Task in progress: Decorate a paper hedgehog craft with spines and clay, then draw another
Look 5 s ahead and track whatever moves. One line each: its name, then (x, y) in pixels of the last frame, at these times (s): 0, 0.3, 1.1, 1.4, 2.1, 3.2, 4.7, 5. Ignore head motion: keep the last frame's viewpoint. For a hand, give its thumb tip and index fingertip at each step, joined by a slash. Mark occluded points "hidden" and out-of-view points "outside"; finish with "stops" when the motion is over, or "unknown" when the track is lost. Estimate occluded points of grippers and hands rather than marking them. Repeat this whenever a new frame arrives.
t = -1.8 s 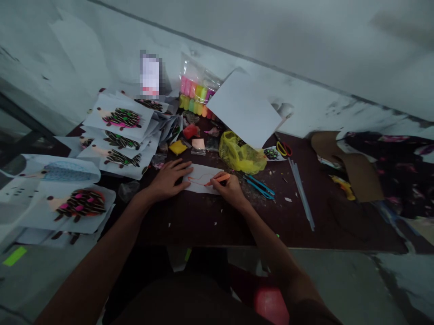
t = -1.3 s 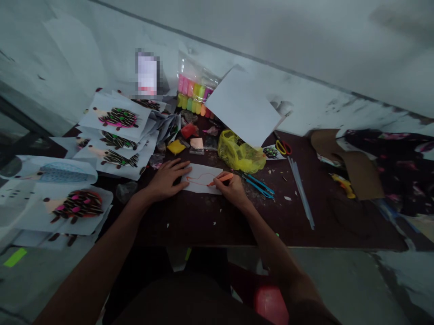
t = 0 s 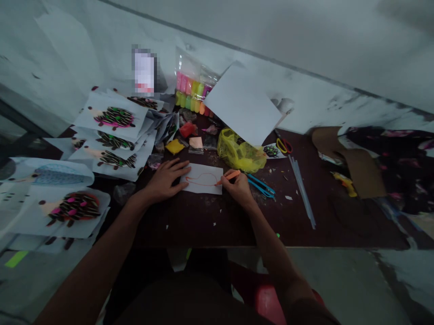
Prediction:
orange marker pen: (229, 177) (229, 177) (223, 177) (204, 177) (200, 176) (200, 179) stops
right hand: (222, 177)/(223, 181) (222, 177)/(222, 181) (215, 175)/(214, 179) (196, 177)/(194, 180) (191, 176)/(189, 179) (191, 179)/(189, 180) (189, 178)/(185, 178) (191, 179)/(189, 180)

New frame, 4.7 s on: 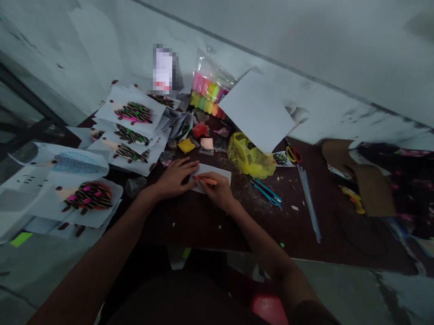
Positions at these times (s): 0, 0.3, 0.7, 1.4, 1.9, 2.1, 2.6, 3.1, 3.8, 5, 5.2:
orange marker pen: (207, 181) (209, 182) (223, 178) (230, 182) (237, 179) (236, 180) (223, 187) (222, 188) (223, 188) (230, 189) (228, 190)
left hand: (196, 182)/(201, 168) (195, 182)/(201, 167) (195, 183)/(200, 168) (197, 187)/(201, 172) (203, 165)/(211, 167) (204, 176)/(211, 170) (200, 186)/(210, 175) (200, 186)/(210, 175) (200, 186)/(210, 177) (204, 189)/(212, 176) (204, 189)/(212, 176)
right hand: (198, 179)/(195, 178) (201, 180)/(198, 181) (215, 176)/(211, 178) (223, 179)/(219, 184) (229, 175)/(227, 181) (227, 179)/(226, 180) (215, 185)/(212, 188) (213, 186)/(211, 189) (215, 186)/(213, 190) (223, 187)/(221, 191) (219, 187)/(217, 191)

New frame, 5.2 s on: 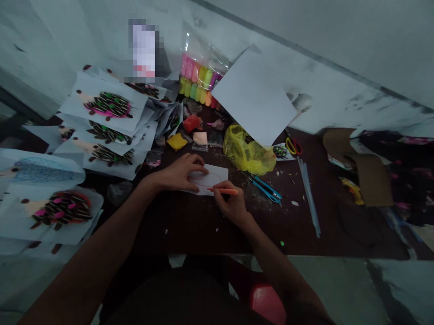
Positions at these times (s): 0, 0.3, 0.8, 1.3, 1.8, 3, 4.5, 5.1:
orange marker pen: (224, 190) (221, 190) (219, 189) (220, 190) (229, 187) (228, 187) (234, 185) (239, 183)
left hand: (199, 189)/(208, 175) (199, 189)/(207, 174) (199, 188)/(207, 175) (199, 189)/(208, 175) (199, 189)/(208, 175) (200, 189)/(208, 175) (198, 185)/(209, 171) (200, 170)/(208, 167)
right hand: (214, 188)/(212, 192) (211, 188)/(209, 192) (210, 188)/(208, 191) (210, 189)/(208, 193) (220, 186)/(218, 189) (219, 187)/(218, 191) (226, 182)/(224, 186) (231, 180)/(230, 186)

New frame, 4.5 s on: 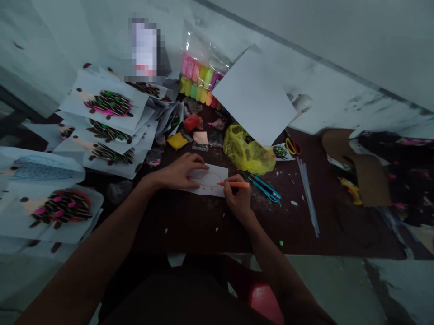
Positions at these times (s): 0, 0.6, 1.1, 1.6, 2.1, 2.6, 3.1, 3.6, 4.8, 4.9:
left hand: (198, 184)/(209, 171) (200, 169)/(208, 167) (206, 179)/(208, 171) (201, 188)/(210, 173) (201, 188)/(209, 173) (203, 170)/(202, 170) (207, 164)/(201, 169) stops

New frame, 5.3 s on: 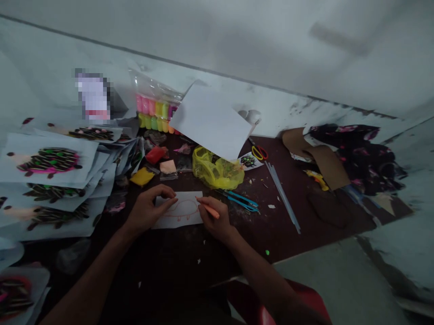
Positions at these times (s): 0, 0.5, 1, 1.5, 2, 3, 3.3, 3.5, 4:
left hand: (177, 197)/(173, 200) (184, 207)/(178, 217) (178, 195)/(179, 196) (187, 177)/(192, 178) (197, 177)/(203, 179) (186, 162)/(191, 160) (210, 179)/(218, 175) (206, 176)/(212, 176) (199, 171)/(211, 171)
right hand: (200, 205)/(194, 202) (199, 205)/(194, 201) (201, 204)/(195, 199) (197, 209)/(190, 206) (196, 208)/(190, 205) (195, 209)/(190, 206) (194, 211)/(189, 209) stops

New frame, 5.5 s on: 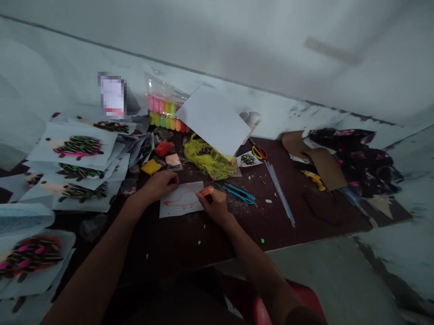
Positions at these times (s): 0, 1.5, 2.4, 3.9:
orange marker pen: (205, 192) (191, 184) stops
left hand: (174, 184)/(176, 186) (173, 200)/(177, 189) (173, 205)/(177, 190) (173, 205)/(178, 189)
right hand: (196, 193)/(199, 198) (183, 187)/(184, 192) (180, 188)/(183, 191) (179, 187)/(182, 190)

